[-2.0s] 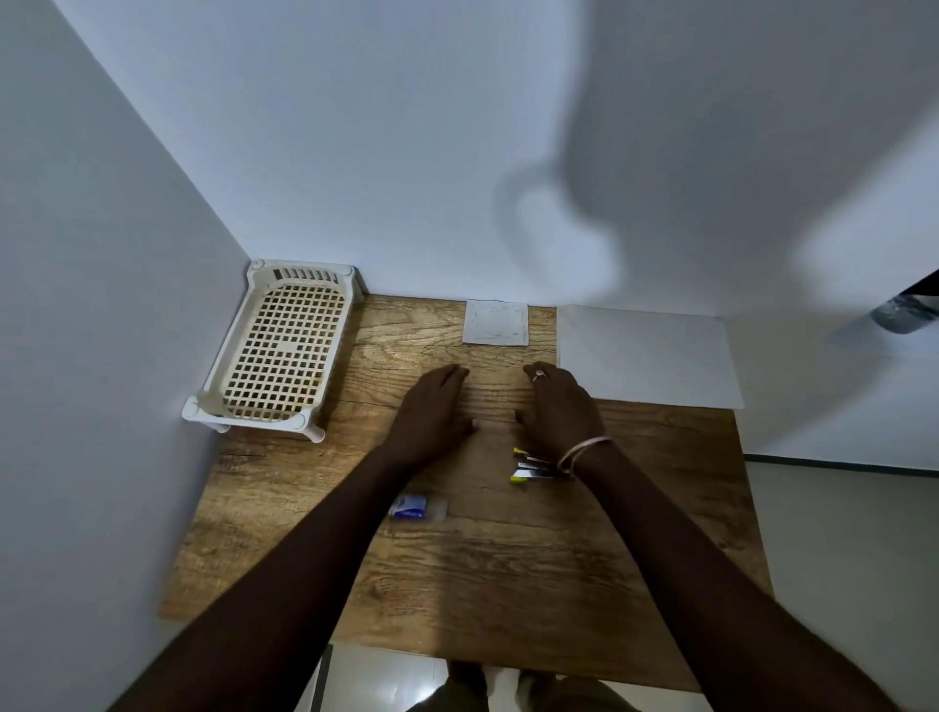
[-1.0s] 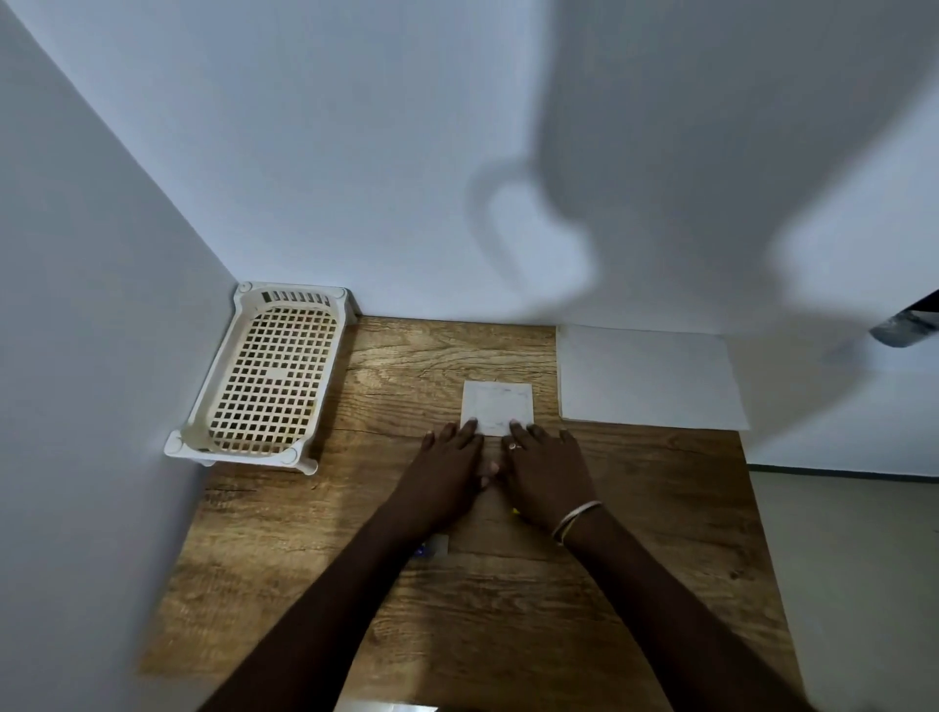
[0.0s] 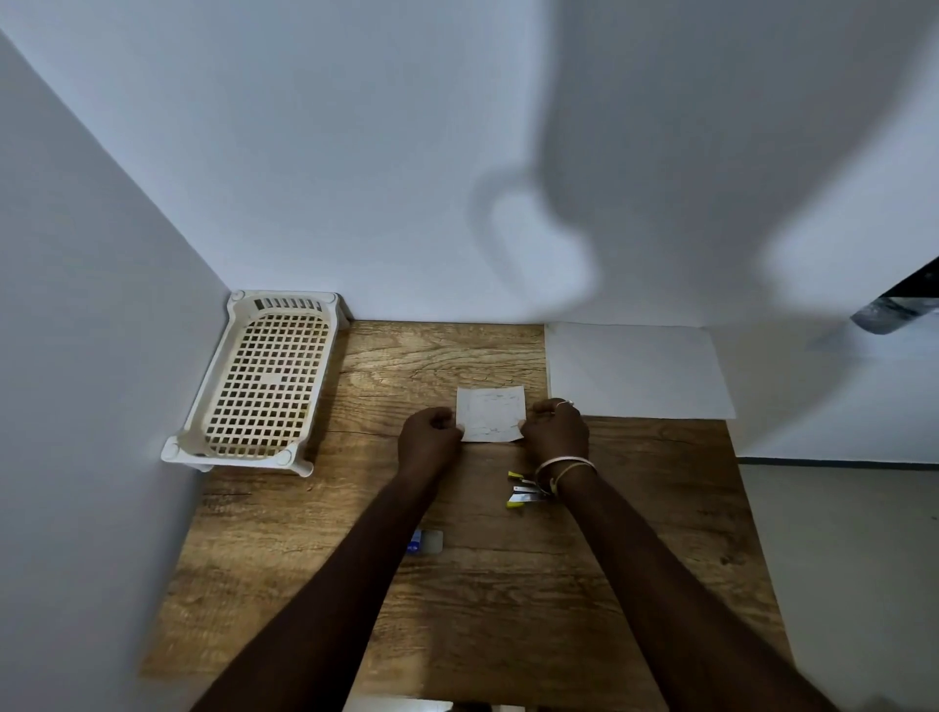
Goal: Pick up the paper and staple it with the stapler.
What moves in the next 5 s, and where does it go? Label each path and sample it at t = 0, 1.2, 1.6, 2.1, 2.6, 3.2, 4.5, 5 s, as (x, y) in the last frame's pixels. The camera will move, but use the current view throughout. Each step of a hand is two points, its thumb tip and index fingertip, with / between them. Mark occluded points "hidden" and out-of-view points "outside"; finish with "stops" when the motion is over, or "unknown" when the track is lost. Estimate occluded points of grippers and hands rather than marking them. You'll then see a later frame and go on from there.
small white square paper: (491, 414) (489, 317) (485, 323) (481, 324) (488, 323) (485, 322) (489, 334) (495, 329)
yellow and silver stapler: (530, 492) (530, 492) (534, 492) (534, 461) (513, 413) (503, 404) (492, 412) (499, 412)
left hand: (460, 431)/(452, 412) (464, 344)/(465, 334) (460, 350)/(461, 339) (459, 353)/(458, 339) (466, 354)/(465, 343) (469, 359)/(467, 348) (473, 369)/(479, 367) (491, 357)/(469, 341)
right hand: (520, 425)/(531, 413) (563, 343)/(567, 338) (526, 499)/(527, 467) (524, 455)/(521, 457) (516, 398)/(500, 390) (500, 385)/(483, 394) (483, 393)/(472, 397) (487, 388)/(480, 394)

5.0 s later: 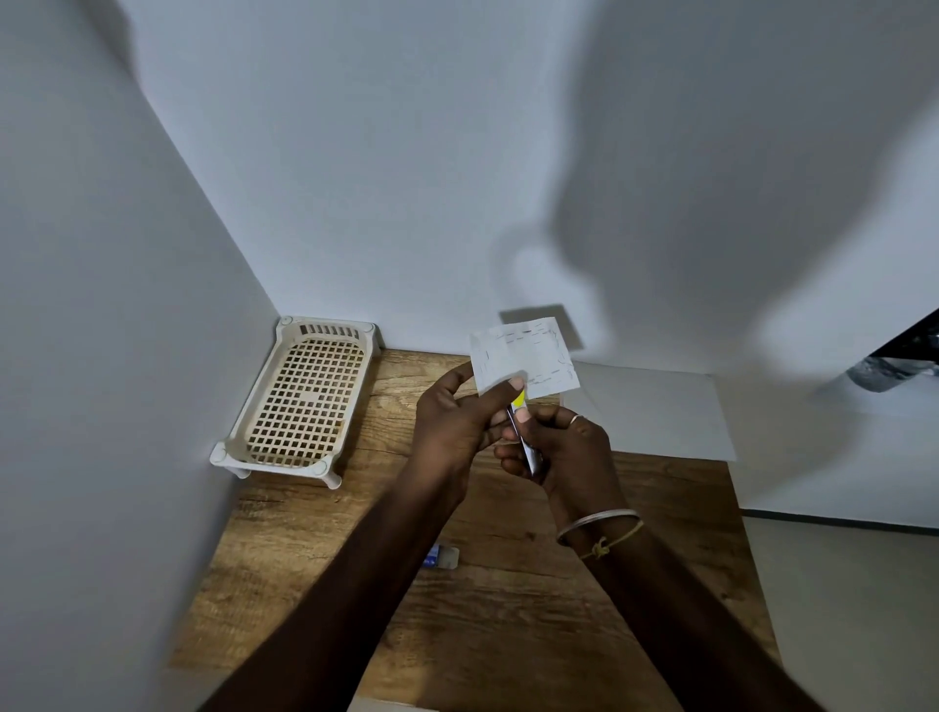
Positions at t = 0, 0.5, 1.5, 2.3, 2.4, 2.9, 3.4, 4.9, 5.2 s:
small white square paper: (524, 360) (521, 382) (524, 375) (523, 366) (515, 367) (514, 386) (520, 403) stops
yellow and silver stapler: (522, 432) (528, 448) (536, 427) (544, 429) (542, 434) (551, 481) (554, 529) stops
left hand: (519, 383)/(499, 369) (525, 400)/(501, 376) (510, 398)/(515, 402) (507, 392)/(511, 398) (499, 390)/(504, 394) (502, 407)/(504, 405) (508, 422)/(508, 418) (504, 415)/(505, 413) (489, 410)/(487, 411)
right hand: (512, 410)/(506, 416) (516, 427)/(513, 433) (528, 437)/(535, 431) (537, 439)/(547, 427) (539, 444)/(547, 433) (544, 490)/(552, 485) (556, 541)/(553, 512) (563, 408)/(568, 402) (554, 409)/(564, 403)

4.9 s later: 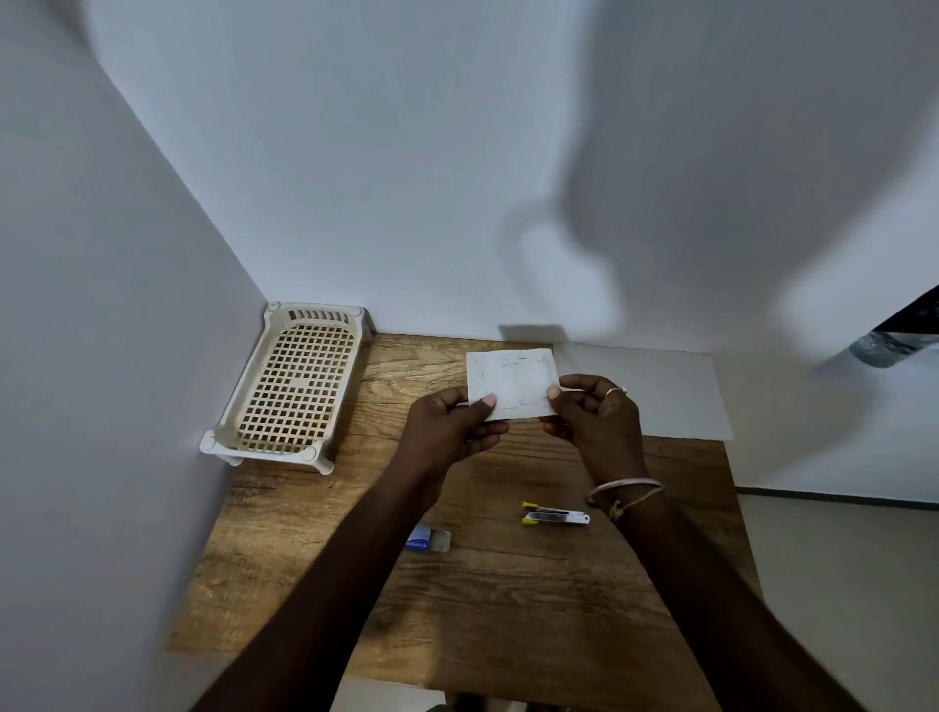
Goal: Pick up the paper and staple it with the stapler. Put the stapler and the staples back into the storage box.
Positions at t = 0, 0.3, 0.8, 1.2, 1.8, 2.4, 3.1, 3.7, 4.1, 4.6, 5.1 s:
small white square paper: (514, 383) (511, 381) (508, 414) (505, 420) (504, 418) (506, 398) (510, 356) stops
left hand: (492, 398)/(494, 396) (478, 393)/(476, 394) (480, 417)/(477, 417) (479, 425)/(471, 422) (499, 474)/(495, 431) (497, 447)/(490, 409) (500, 403)/(495, 367) (457, 424)/(472, 385) (415, 524)/(421, 487) (414, 564)/(435, 515) (417, 559)/(437, 526)
right hand: (553, 390)/(559, 383) (545, 391)/(555, 385) (531, 421)/(544, 418) (525, 431)/(539, 434) (507, 454)/(513, 430) (504, 436)/(511, 412) (509, 389)/(514, 369) (504, 414)/(501, 385) (472, 525)/(460, 511) (443, 560)/(447, 557) (433, 552)/(429, 550)

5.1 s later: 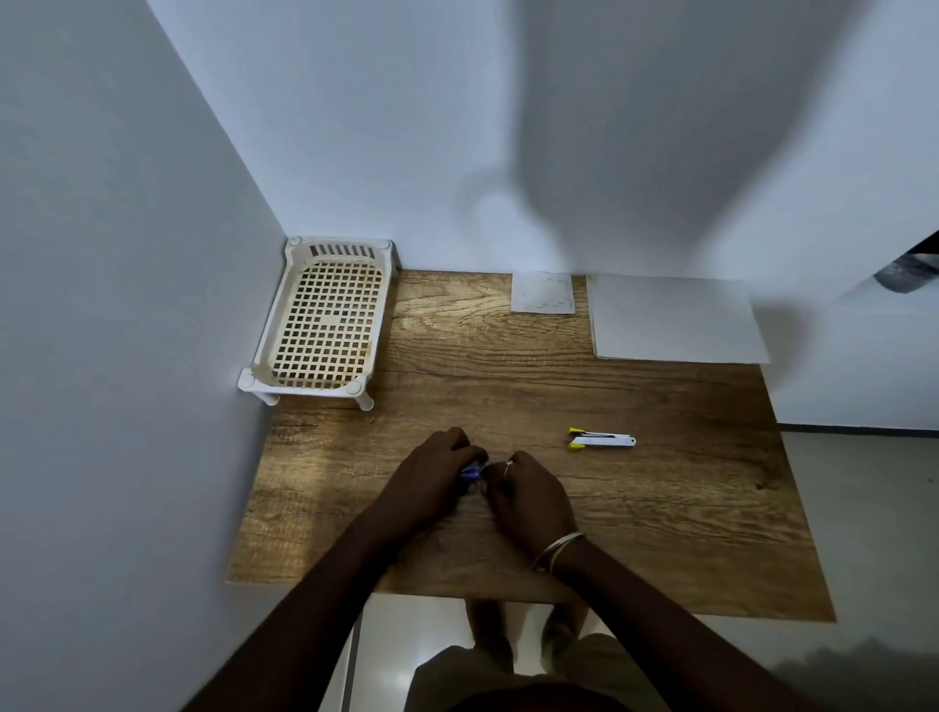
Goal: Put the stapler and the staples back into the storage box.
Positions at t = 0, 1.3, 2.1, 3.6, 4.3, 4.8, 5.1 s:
small blue staple box: (472, 471) (488, 461) (504, 456) (602, 429) (602, 439) (569, 415) (477, 356)
left hand: (469, 484)/(487, 453) (496, 473)/(495, 436) (512, 465)/(513, 426) (599, 439)/(603, 400) (594, 446)/(604, 392) (556, 416)/(569, 369) (469, 359)/(479, 317)
right hand: (487, 476)/(481, 476) (502, 454)/(501, 453) (520, 467)/(518, 432) (610, 434)/(607, 409) (609, 444)/(597, 426) (568, 422)/(561, 406) (480, 365)/(470, 352)

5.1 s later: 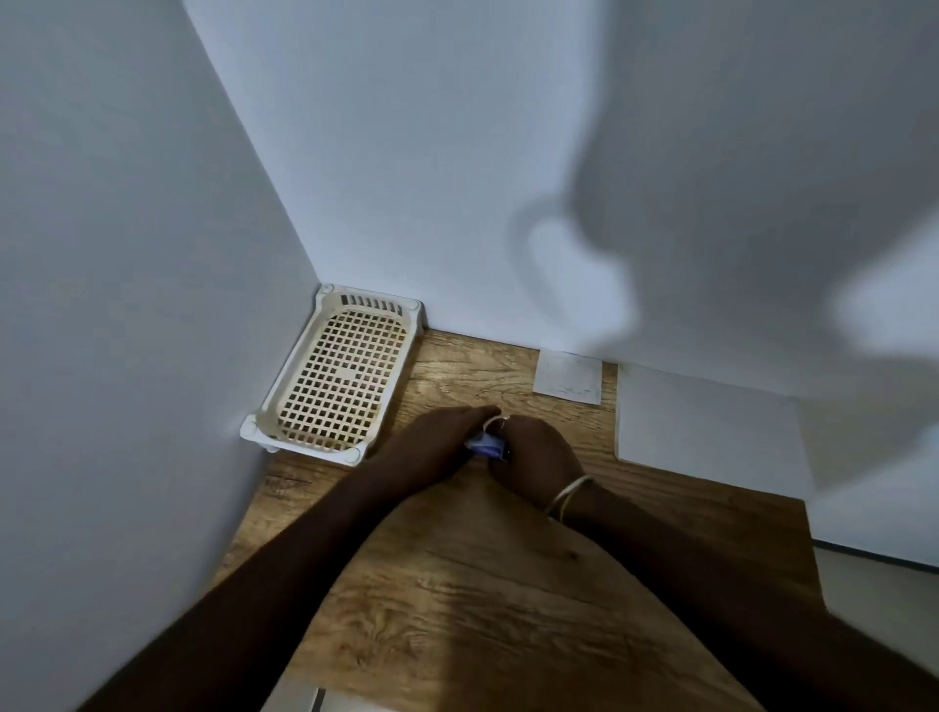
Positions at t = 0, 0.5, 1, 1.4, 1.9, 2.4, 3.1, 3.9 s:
small blue staple box: (487, 445) (384, 335) (364, 318) (363, 320) (362, 320) (354, 323) (347, 370) (345, 381)
left hand: (478, 448)/(495, 403) (367, 345)/(390, 318) (350, 329)/(369, 299) (353, 330)/(372, 303) (357, 329)/(374, 302) (342, 331)/(361, 305) (329, 377)/(338, 356) (332, 387)/(340, 367)
right hand: (488, 455)/(481, 438) (395, 346)/(401, 343) (375, 323)/(375, 314) (373, 323)/(373, 313) (372, 322)/(372, 314) (358, 331)/(364, 319) (344, 385)/(360, 363) (343, 395)/(359, 369)

